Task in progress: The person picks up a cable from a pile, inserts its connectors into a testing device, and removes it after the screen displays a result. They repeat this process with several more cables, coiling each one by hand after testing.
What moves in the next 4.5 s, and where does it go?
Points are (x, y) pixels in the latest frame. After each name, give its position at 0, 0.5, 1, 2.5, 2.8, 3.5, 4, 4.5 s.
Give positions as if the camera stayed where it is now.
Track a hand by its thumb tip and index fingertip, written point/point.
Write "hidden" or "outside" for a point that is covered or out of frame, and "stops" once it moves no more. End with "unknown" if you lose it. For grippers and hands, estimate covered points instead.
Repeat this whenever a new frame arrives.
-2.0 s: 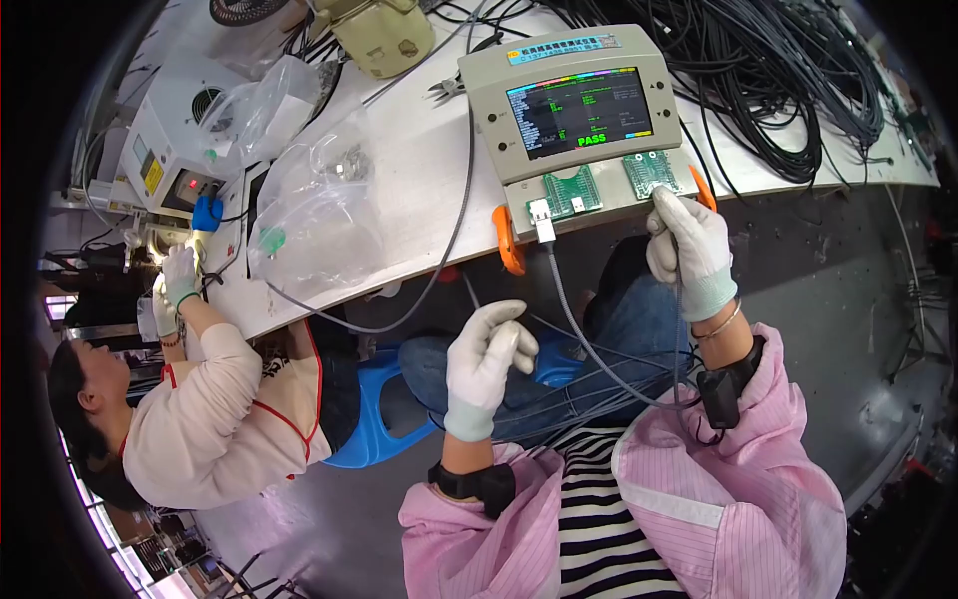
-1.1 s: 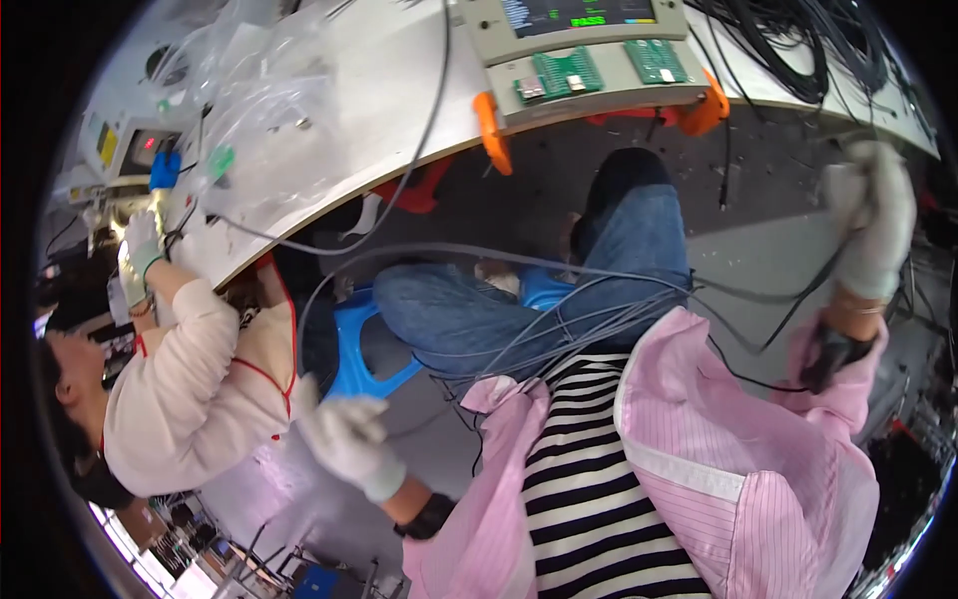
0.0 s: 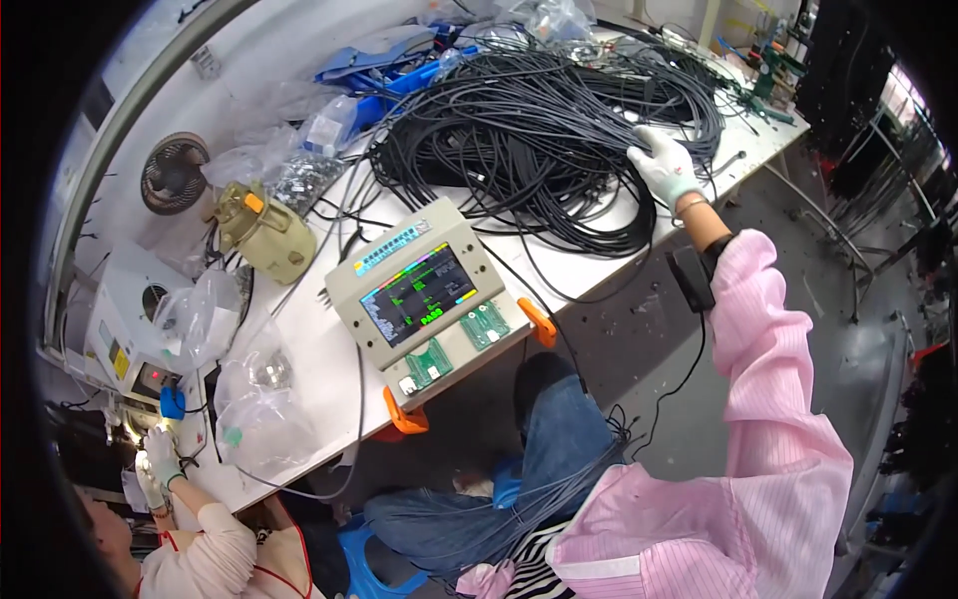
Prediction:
gray USB cable: hidden hidden hidden (662, 385) (593, 434) (576, 415) (556, 512) (438, 564)
left hand: (351, 592)/(343, 591) (378, 576)/(374, 571) outside (271, 578)/(299, 556) outside/(320, 597) outside (323, 567)/(333, 577) (431, 564)/(430, 528)
right hand: (630, 148)/(636, 132) (645, 133)/(646, 123) (640, 127)/(641, 114) (651, 300)/(572, 310) (648, 268)/(587, 270) (662, 193)/(657, 199) (621, 371)/(602, 393) (521, 570)/(523, 560)

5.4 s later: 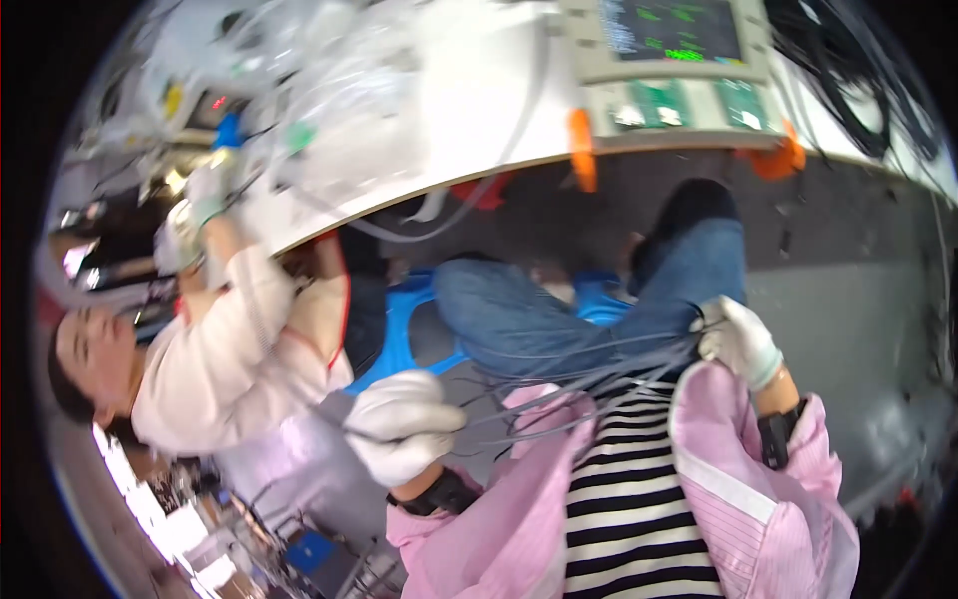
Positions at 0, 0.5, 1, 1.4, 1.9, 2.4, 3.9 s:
gray USB cable: (561, 392) (568, 307) (546, 215) (512, 339) (533, 341) (546, 373) (599, 203)
left hand: (453, 446)/(450, 421) (393, 338)/(391, 324) (510, 272)/(501, 256) (593, 338)/(588, 327) (590, 333)/(588, 324) (614, 362)/(607, 356) (656, 223)/(647, 218)
right hand: (729, 297)/(703, 305) (894, 292)/(897, 285) (948, 299)/(955, 281) (815, 261)/(778, 233) (882, 225)/(875, 206) (853, 257)/(843, 233) (647, 276)/(652, 266)

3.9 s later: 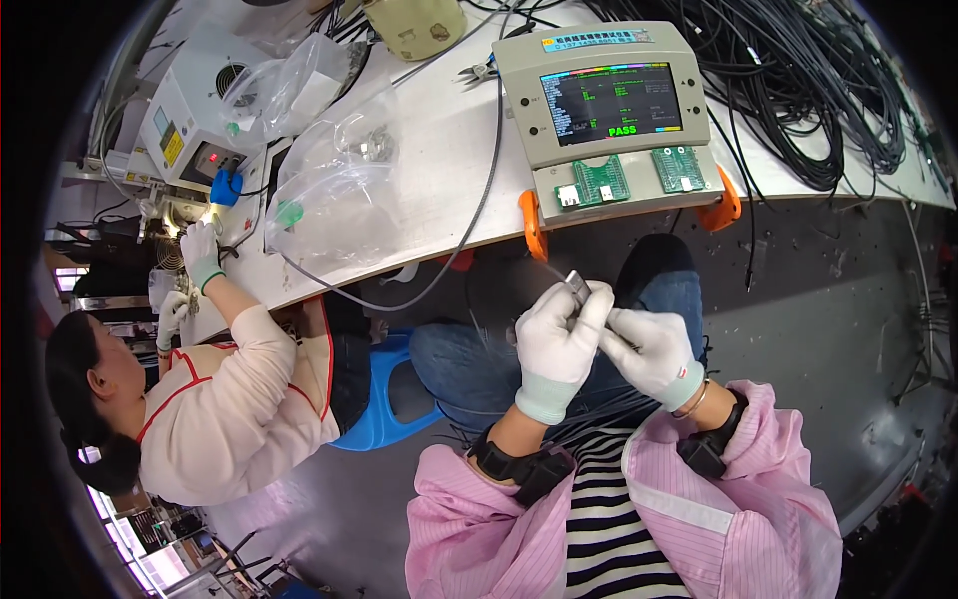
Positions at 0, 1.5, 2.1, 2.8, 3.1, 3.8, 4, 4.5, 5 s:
gray USB cable: (551, 273) (609, 311) (606, 318) (620, 315) (621, 312) (614, 333) (705, 356) (637, 413) (673, 400)
left hand: (600, 289)/(595, 283) (561, 217)/(592, 248) (564, 299)/(574, 291) (566, 222)/(596, 236) (562, 205)/(595, 239) (602, 369)/(619, 358) (554, 415)/(559, 413) (591, 377)/(603, 349) (604, 404)/(620, 410)
right hand: (598, 335)/(604, 325) (688, 199)/(671, 237) (712, 199)/(671, 212) (689, 184)/(675, 222) (681, 243)/(677, 284) (695, 356)/(663, 367) (902, 244)/(885, 236) (712, 378)/(693, 369) (807, 332)/(776, 310)

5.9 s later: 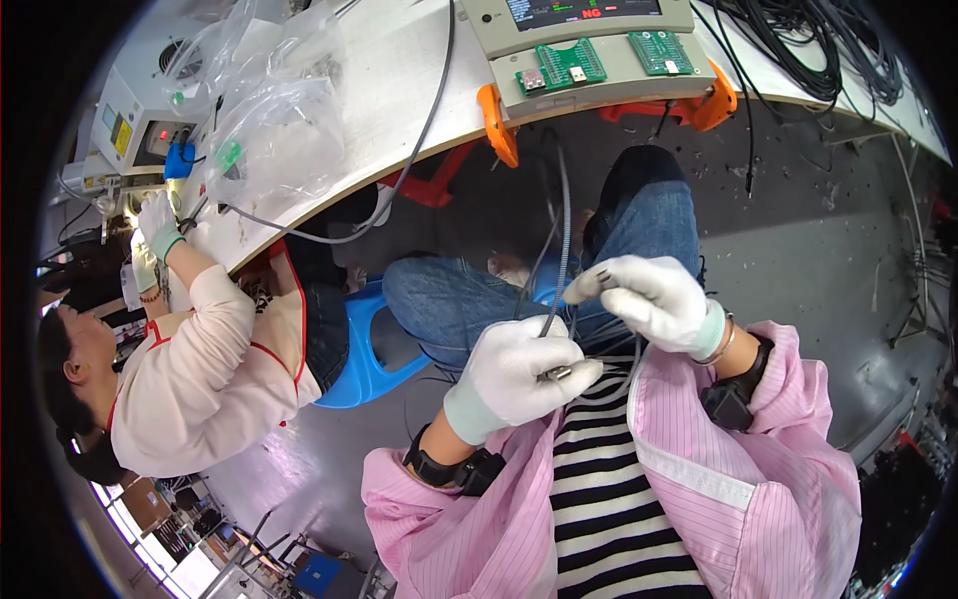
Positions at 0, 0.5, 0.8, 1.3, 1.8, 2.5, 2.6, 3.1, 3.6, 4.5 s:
gray USB cable: (560, 285) (541, 270) (513, 263) (511, 256) (554, 302) (580, 299) (597, 296) (626, 255) (691, 293) (692, 230)
left hand: (587, 369)/(573, 371) (574, 341)/(551, 329) (548, 314)/(528, 322) (476, 293)/(490, 278) (537, 281)/(524, 230) (589, 324)/(604, 276) (590, 330)/(605, 280) (571, 314)/(600, 338) (628, 337)/(622, 344) (396, 368)/(400, 368)
right hand: (602, 301)/(583, 280) (586, 332)/(602, 354) (567, 299)/(582, 311) (614, 243)/(605, 246) (556, 294)/(546, 285) (636, 218)/(583, 204) (684, 171)/(603, 160) (797, 83)/(689, 24) (800, 241)/(669, 184) unknown

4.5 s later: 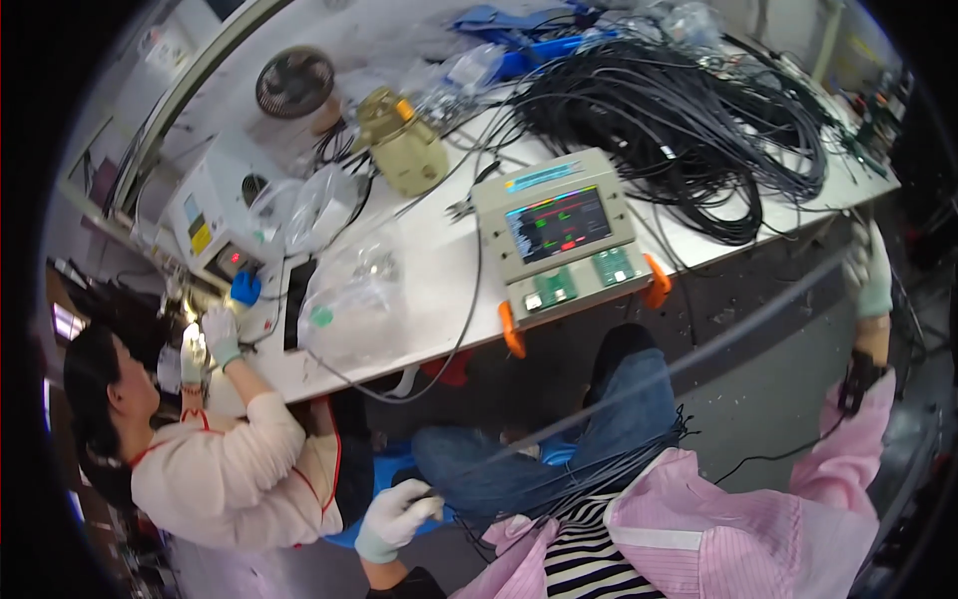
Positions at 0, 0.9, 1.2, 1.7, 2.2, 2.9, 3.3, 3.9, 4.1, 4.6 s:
gray USB cable: (644, 383) (622, 290) (652, 326) (721, 300) (514, 138) (567, 155) (542, 167) (539, 170) (537, 172) (509, 156)
gray USB cable: hidden hidden hidden hidden hidden hidden hidden hidden (713, 145) (790, 186)
left hand: (433, 498)/(434, 499) (463, 390)/(476, 355) (421, 492)/(430, 465) (336, 472)/(338, 454) (371, 267)/(368, 258) (415, 302)/(404, 258) (412, 291)/(402, 260) (413, 289)/(397, 263) (416, 285)/(400, 264) (417, 268)/(403, 254)
right hand: (871, 218)/(854, 217) (674, 238)/(607, 232) (654, 165)/(641, 171) (801, 120)/(782, 104) (705, 72)/(698, 66) (749, 164)/(749, 149) (773, 157)/(772, 150) (713, 154)/(713, 145) (715, 151)/(714, 148) (907, 169)/(899, 169)

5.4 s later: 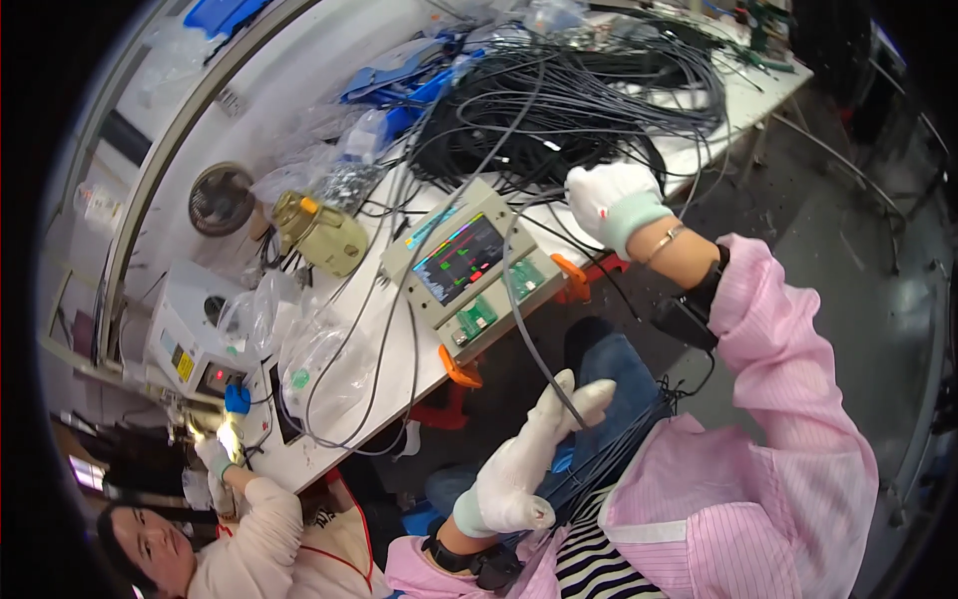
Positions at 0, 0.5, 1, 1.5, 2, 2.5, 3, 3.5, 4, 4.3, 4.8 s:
gray USB cable: (524, 329) (542, 378) (578, 349) (579, 363) (636, 420) (501, 456) (510, 460) (551, 413) (552, 393) (546, 393) (554, 388)
left hand: (559, 509)/(562, 363) (449, 454)/(454, 425) (459, 534)/(473, 517) (411, 585)/(413, 567) (380, 551)/(376, 539) (456, 458)/(448, 430) (443, 424)/(470, 422) (481, 359)/(508, 371) (472, 356)/(498, 361) (475, 356)/(503, 362) (476, 356)/(494, 348)
right hand: (583, 197)/(592, 199) (674, 272)/(662, 274) (685, 241)/(659, 267) (642, 226)/(631, 240) (728, 247)/(706, 268) (560, 460)/(563, 451) (571, 439)/(553, 431) (585, 315)/(575, 328) (551, 293)/(561, 331) (547, 288)/(552, 327) (562, 279)/(547, 310)

